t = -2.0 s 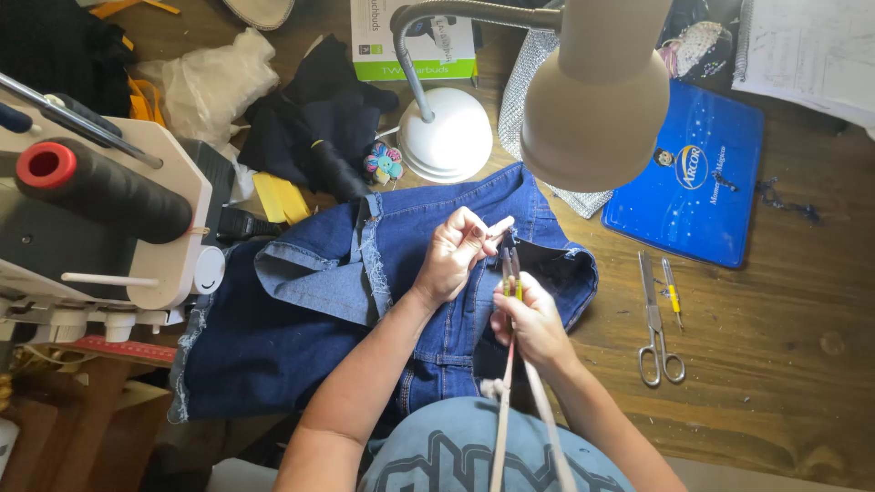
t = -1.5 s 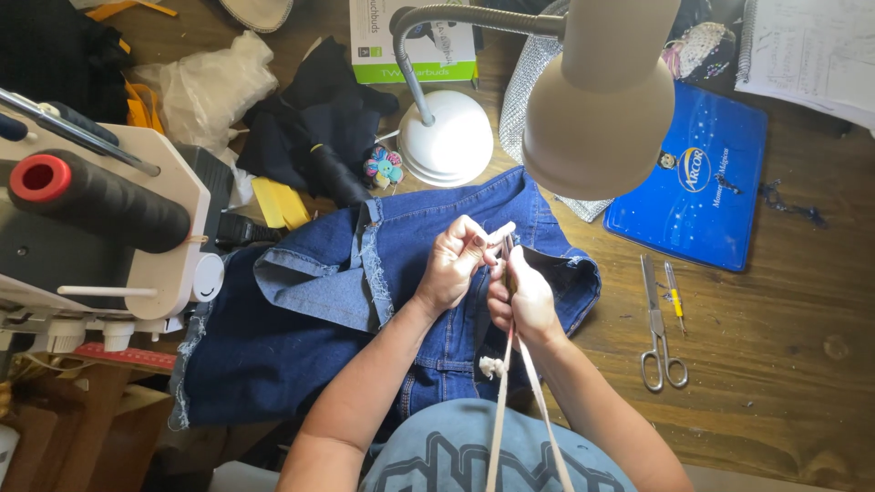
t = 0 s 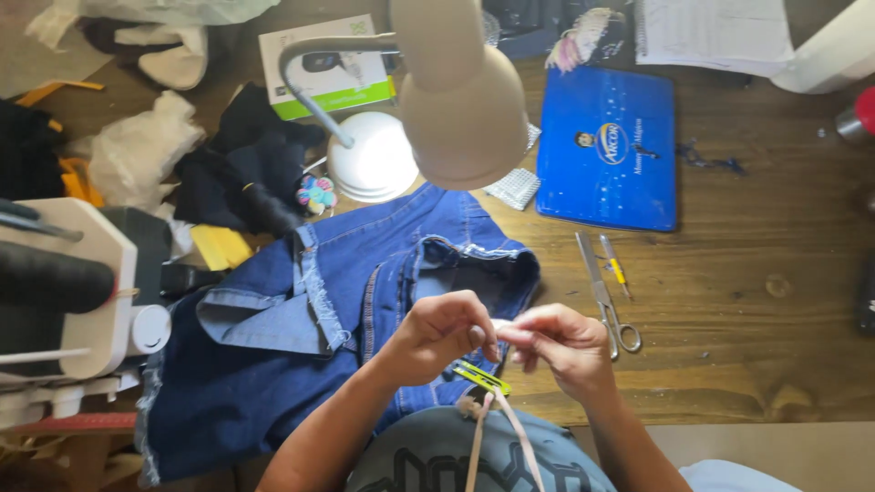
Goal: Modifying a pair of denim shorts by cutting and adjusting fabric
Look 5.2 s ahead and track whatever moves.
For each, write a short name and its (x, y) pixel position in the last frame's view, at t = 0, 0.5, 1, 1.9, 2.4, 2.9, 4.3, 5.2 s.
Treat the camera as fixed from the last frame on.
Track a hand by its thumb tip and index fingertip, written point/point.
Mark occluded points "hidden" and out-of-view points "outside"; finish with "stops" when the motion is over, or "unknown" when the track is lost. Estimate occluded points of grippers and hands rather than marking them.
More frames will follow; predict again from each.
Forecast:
left hand: (485, 334)/(488, 342) (507, 296)/(491, 265) (468, 267)/(450, 254) (471, 259)/(458, 254) (468, 315)/(473, 321) (486, 337)/(486, 336) (444, 284)/(468, 276) (498, 301)/(507, 292)
right hand: (517, 336)/(518, 327) (638, 113)/(638, 103) (620, 3)/outside (566, 31)/outside (492, 313)/(487, 316) (489, 359)/(488, 363) (464, 306)/(472, 283) (507, 304)/(511, 298)

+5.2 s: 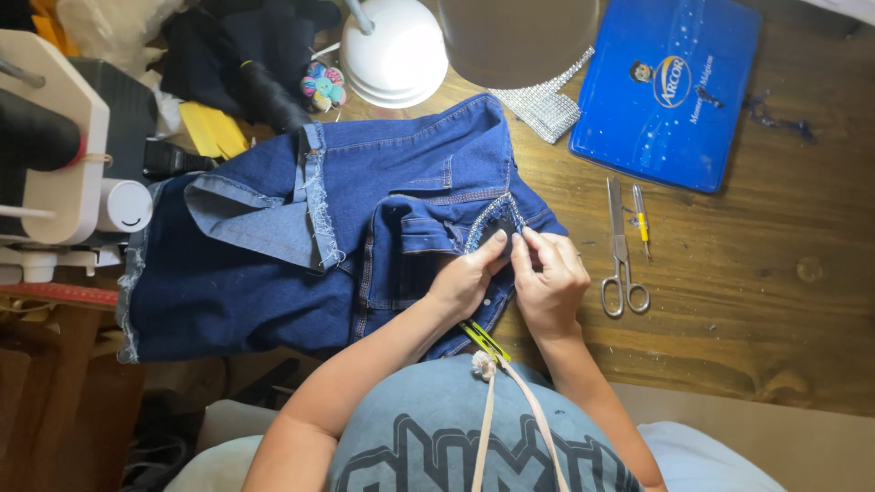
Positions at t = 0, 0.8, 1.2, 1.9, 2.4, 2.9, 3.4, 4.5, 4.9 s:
blue denim shorts: (349, 243) (341, 234) (347, 234) (370, 244) (373, 263) (384, 232) (358, 225) (340, 222) (342, 229)
yellow seam ripper: (643, 224) (643, 224) (643, 224) (643, 224) (643, 224) (636, 208) (504, 192) (499, 205) (501, 210)
left hand: (506, 232)/(517, 225) (482, 222)/(498, 217) (492, 224)/(505, 217) (519, 360)/(518, 334) (513, 206)/(518, 184) (482, 155)/(490, 151) (477, 154)/(480, 165) (459, 164)/(460, 165) (464, 171)/(464, 171)
right hand: (517, 233)/(523, 228) (620, 349)/(617, 343) (637, 347)/(627, 333) (547, 113)/(548, 103) (499, 205)/(503, 181) (629, 213)/(646, 210) (523, 197)/(530, 198) (520, 207)/(521, 210) (522, 211)/(523, 214)

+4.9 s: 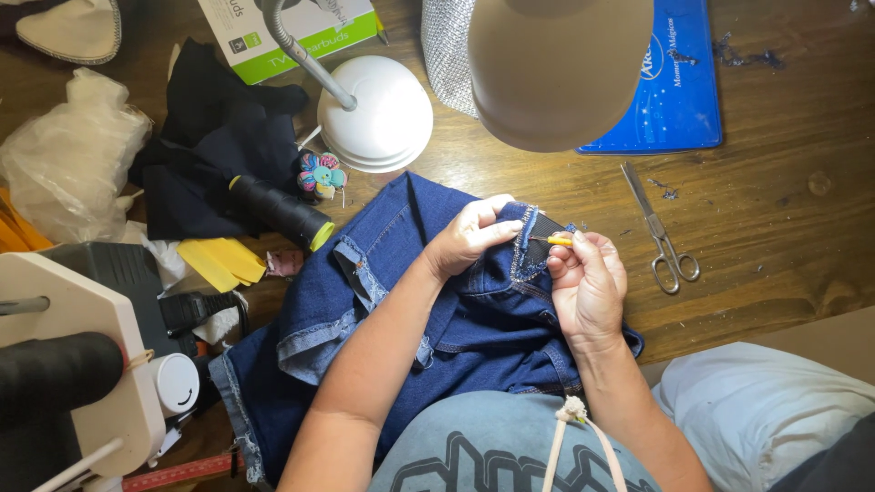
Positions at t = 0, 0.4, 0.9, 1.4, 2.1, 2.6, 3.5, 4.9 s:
yellow seam ripper: (556, 241) (550, 238) (546, 239) (553, 244) (547, 251) (558, 260) hidden hidden
right hand: (580, 236)/(580, 238) (572, 231)/(570, 235) (552, 242)/(552, 235) (558, 242)/(564, 243) (542, 245)/(547, 248) (543, 242)/(543, 248) (549, 240)/(540, 254) (551, 243)/(553, 244)

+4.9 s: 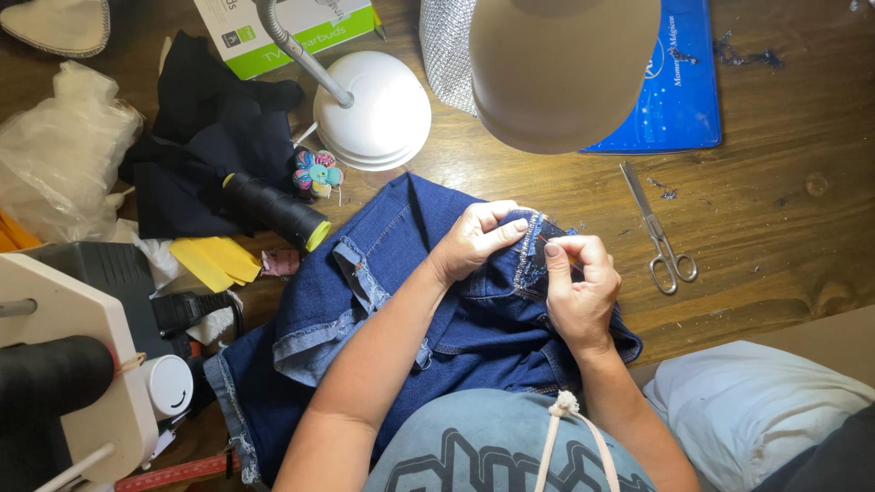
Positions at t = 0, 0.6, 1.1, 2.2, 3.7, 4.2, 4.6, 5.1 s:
blue denim shorts: (427, 328) (429, 328) (429, 324) (446, 300) (445, 305) (451, 302) (450, 305) (449, 312)
yellow seam ripper: hidden (580, 244) (588, 223) hidden hidden (601, 237) stops
metal scissors: (658, 232) (658, 232) (658, 232) (673, 247) (638, 245) (674, 193) (679, 173) (628, 206)
left hand: (541, 219)/(532, 236) (540, 226)/(539, 235) (536, 214)/(541, 214) (586, 176)/(576, 168) (497, 249)/(505, 232) (562, 232)/(576, 208) (549, 249)/(569, 225) (548, 225)/(571, 182)
right hand: (552, 245)/(555, 246) (559, 213)/(563, 224) (569, 199)/(574, 217) (667, 277)/(682, 254) (620, 283)/(616, 255) (563, 236)/(603, 222) (599, 190)/(632, 191) (550, 226)/(590, 215)

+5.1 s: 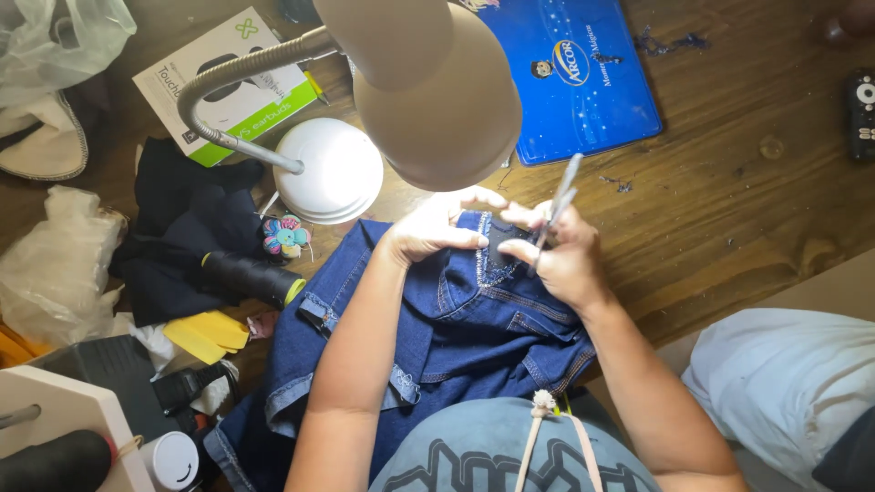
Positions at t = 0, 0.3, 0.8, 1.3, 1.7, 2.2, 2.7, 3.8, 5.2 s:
blue denim shorts: (421, 344) (419, 346) (419, 347) (419, 349) (418, 343) (407, 344) stops
yellow seam ripper: (561, 242) (561, 242) (561, 242) (561, 242) (562, 239) (494, 247) stops
metal scissors: (555, 216) (579, 192) (664, 116) (652, 233) stops
left hand: (497, 244)/(513, 200) (489, 242)/(496, 206) (472, 245)/(478, 237) (478, 229)/(470, 233) (474, 230)/(474, 227) (478, 230)/(477, 229) (482, 244)/(472, 242) stops
right hand: (500, 245)/(535, 228) (519, 204)/(546, 202) (609, 152)/(650, 150) (658, 266)/(663, 240) (565, 250)/(571, 237) (509, 250)/(506, 245) (513, 252)/(506, 247) (511, 256)/(505, 250) (507, 250)/(510, 241)

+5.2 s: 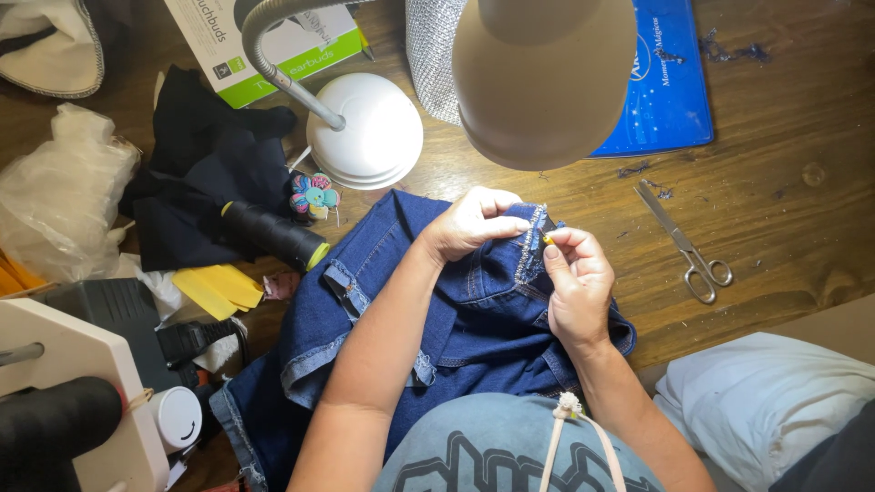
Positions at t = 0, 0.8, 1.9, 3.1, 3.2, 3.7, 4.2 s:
yellow seam ripper: (547, 241) (548, 240) (557, 241) (551, 251) (547, 252) (543, 254) (538, 261)
right hand: (548, 243)/(553, 234) (558, 241)/(559, 238) (565, 245)/(567, 241) (563, 251)/(563, 249) (560, 252)/(560, 249) (556, 252)/(556, 250) (551, 257)/(550, 253)

